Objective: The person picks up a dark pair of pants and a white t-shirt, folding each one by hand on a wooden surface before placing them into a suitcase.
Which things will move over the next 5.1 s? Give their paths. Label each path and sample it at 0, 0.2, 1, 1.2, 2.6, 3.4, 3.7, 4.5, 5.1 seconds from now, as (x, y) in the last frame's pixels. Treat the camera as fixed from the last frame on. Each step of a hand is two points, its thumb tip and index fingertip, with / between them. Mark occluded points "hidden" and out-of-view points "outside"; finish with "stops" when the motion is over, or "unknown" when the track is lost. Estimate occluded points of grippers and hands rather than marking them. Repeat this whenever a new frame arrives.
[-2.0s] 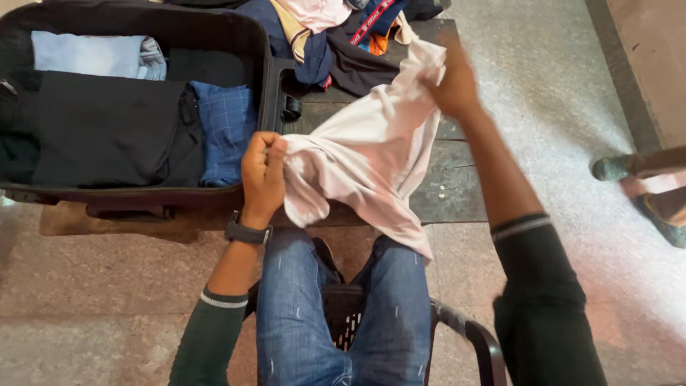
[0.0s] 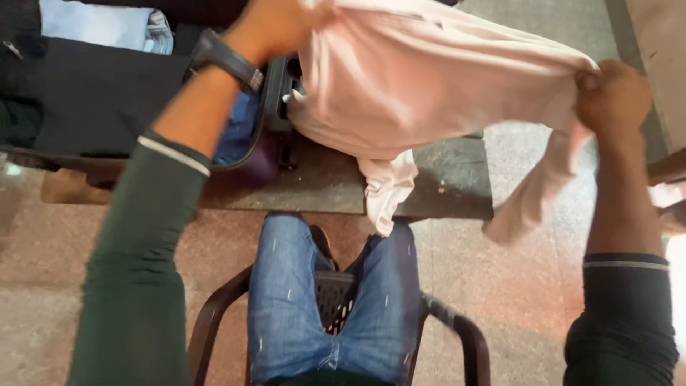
off-white track pants: (413, 80) (363, 130) (404, 148) (396, 126) (385, 128) (380, 147) (378, 137) (380, 139) (376, 132)
left hand: (345, 33)/(335, 20) (354, 61)/(343, 46) (373, 75)/(367, 46) (369, 168)/(371, 135) (321, 161)/(321, 151) (332, 136)/(332, 97) (344, 146)/(340, 118) (343, 156)/(338, 135) (342, 156)/(337, 130)
right hand: (569, 82)/(575, 89) (438, 163)/(455, 145) (631, 128)/(633, 111) (526, 175)/(528, 168) (489, 191)/(497, 181) (454, 192)/(484, 179) (475, 175)/(481, 171) (493, 143)/(504, 123) (420, 60)/(435, 39)

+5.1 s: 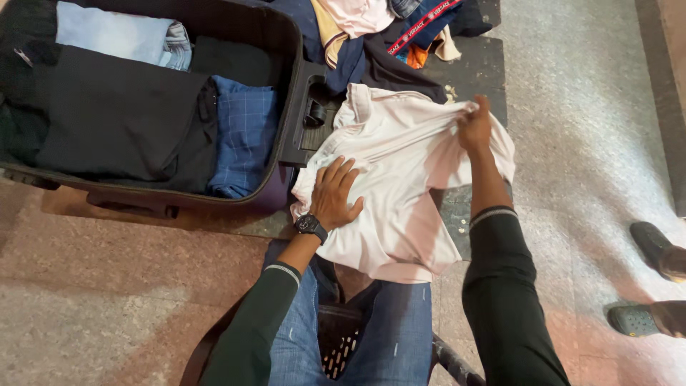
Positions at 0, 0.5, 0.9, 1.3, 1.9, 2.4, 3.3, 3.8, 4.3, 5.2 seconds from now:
off-white track pants: (399, 177) (401, 179) (403, 183) (399, 180) (412, 182) (413, 183) (414, 180) (412, 198) (412, 198) (406, 195)
left hand: (360, 198)/(357, 170) (358, 196)/(351, 168) (357, 199)/(350, 172) (353, 203)/(345, 177) (383, 165)/(386, 147) (372, 103)/(371, 97) (380, 86)/(381, 87) (369, 121)/(369, 122) (372, 140)/(387, 132) (347, 248)/(357, 215)
right hand: (454, 106)/(472, 84) (413, 270)/(428, 263) (415, 289)/(430, 271) (437, 266)/(441, 267) (451, 250)/(454, 247) (451, 256)/(453, 249) (451, 257)/(453, 251) (449, 257)/(452, 252) (447, 257)/(449, 252) (524, 252)/(509, 253)

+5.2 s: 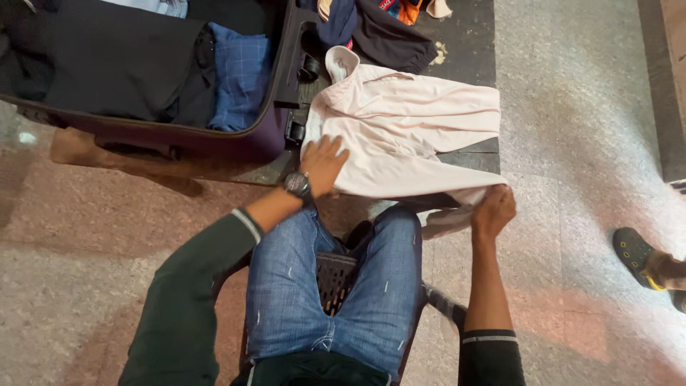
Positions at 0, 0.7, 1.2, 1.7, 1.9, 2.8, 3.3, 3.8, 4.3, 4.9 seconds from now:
off-white track pants: (394, 131) (413, 153) (438, 120) (414, 125) (423, 139) (428, 134) (420, 140) (411, 138) (412, 135) (406, 138)
left hand: (339, 183)/(349, 150) (303, 177)/(309, 173) (354, 80)/(352, 64) (327, 170)/(323, 170) (340, 196)/(338, 194) (347, 143)/(339, 123) (335, 125)/(326, 125) (351, 131)/(320, 107) (327, 122)/(308, 99) (312, 105)/(311, 97)
right hand: (504, 181)/(491, 186) (546, 240)/(547, 234) (566, 75)/(585, 51) (407, 174)/(422, 150) (373, 187)/(384, 159) (399, 169)/(394, 146) (372, 180)/(370, 157) (343, 204)/(346, 166) (343, 205)/(342, 167) (345, 202)/(340, 164)

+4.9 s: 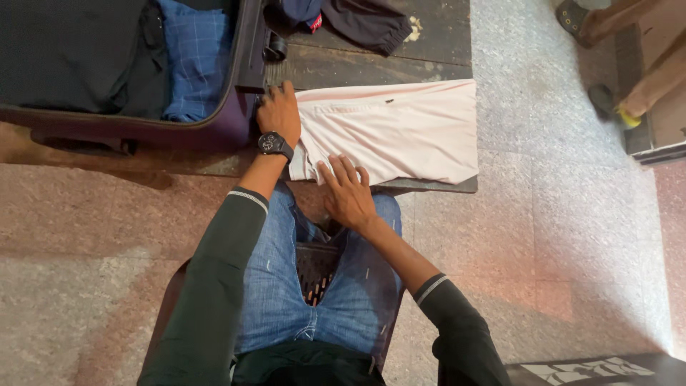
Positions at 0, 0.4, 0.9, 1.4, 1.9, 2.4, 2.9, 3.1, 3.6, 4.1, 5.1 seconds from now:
off-white track pants: (386, 134) (387, 135) (375, 134) (372, 129) (373, 129) (371, 135) (376, 136) (375, 144) (369, 141) (384, 137) (387, 124)
left hand: (286, 100)/(285, 91) (332, 141)/(325, 114) (326, 137)/(309, 98) (321, 136)/(309, 104) (323, 134)/(308, 99) (333, 125)/(320, 93) (322, 118)/(305, 85) (383, 60)/outside (310, 165)/(280, 140) (326, 149)/(279, 145) (381, 102)/(372, 78)
right hand: (326, 201)/(319, 163) (324, 210)/(314, 174) (433, 87)/(432, 85) (419, 62)/(424, 49) (352, 117)/(360, 91) (348, 124)/(359, 97) (357, 126)/(371, 98) (355, 129)/(370, 100) (353, 128)/(367, 101) (342, 121)/(358, 93) (405, 95)/(383, 95)

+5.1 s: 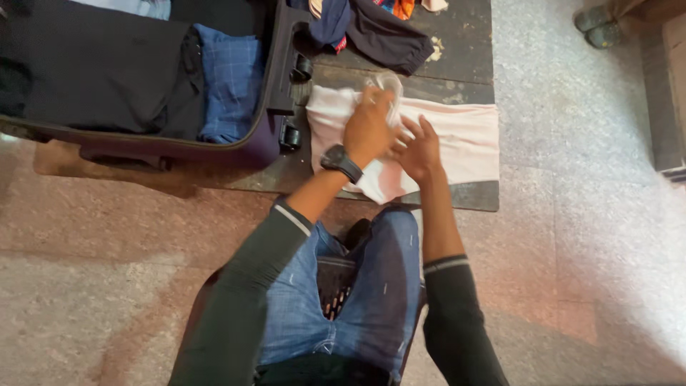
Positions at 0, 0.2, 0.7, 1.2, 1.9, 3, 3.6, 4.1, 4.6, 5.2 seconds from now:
off-white track pants: (402, 142) (405, 149) (399, 152) (399, 155) (394, 147) (419, 145) (416, 148) stops
left hand: (397, 121)/(390, 99) (391, 152)/(384, 123) (341, 159)/(324, 149) (330, 158)/(324, 156) (343, 123)/(329, 113) (391, 118)/(386, 93) (367, 112)/(355, 100) (359, 120)/(354, 120) (348, 155)/(343, 152) (352, 182)/(349, 185)
right hand: (420, 114)/(398, 114) (418, 132)/(404, 132) (395, 146)/(424, 127) (387, 162)/(396, 142) (409, 154)/(422, 138) (379, 199)/(385, 168) (378, 188)/(387, 187) (403, 183)/(403, 182) (378, 193)/(387, 200) (352, 128)/(355, 115)

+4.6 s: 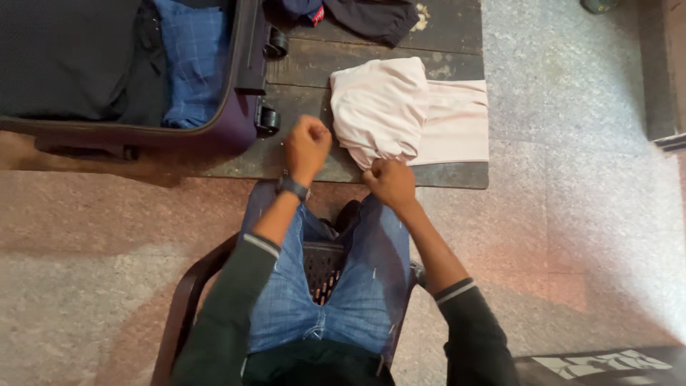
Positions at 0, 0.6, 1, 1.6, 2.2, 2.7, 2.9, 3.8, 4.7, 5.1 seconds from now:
off-white track pants: (401, 115) (399, 116) (387, 119) (392, 118) (390, 118) (381, 118) (377, 116) (367, 111) (366, 106) (365, 113)
left hand: (332, 130)/(326, 126) (337, 159)/(334, 162) (344, 160)/(340, 151) (337, 168)/(333, 169) (339, 175)/(341, 169) (325, 115)/(305, 105) (312, 124)/(287, 101) (337, 130)/(332, 107) (336, 129)/(327, 107) (333, 131)/(324, 111)
right hand: (367, 168)/(376, 175) (333, 100)/(335, 85) (343, 94)/(350, 82) (365, 151)/(379, 144) (368, 111)/(380, 78) (341, 123)/(352, 88) (320, 120)/(329, 89) (482, 64)/(478, 65) (477, 61)/(509, 58) (477, 81)/(497, 68)

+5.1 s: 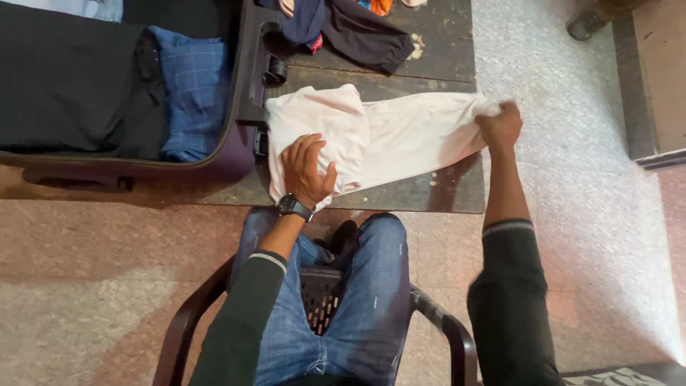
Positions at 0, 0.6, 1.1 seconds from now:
off-white track pants: (362, 142) (347, 142) (340, 150)
left hand: (331, 162)/(322, 143) (333, 161)/(323, 142) (303, 181)/(295, 169)
right hand: (473, 108)/(492, 95) (411, 127)/(429, 118) (391, 114)/(397, 106)

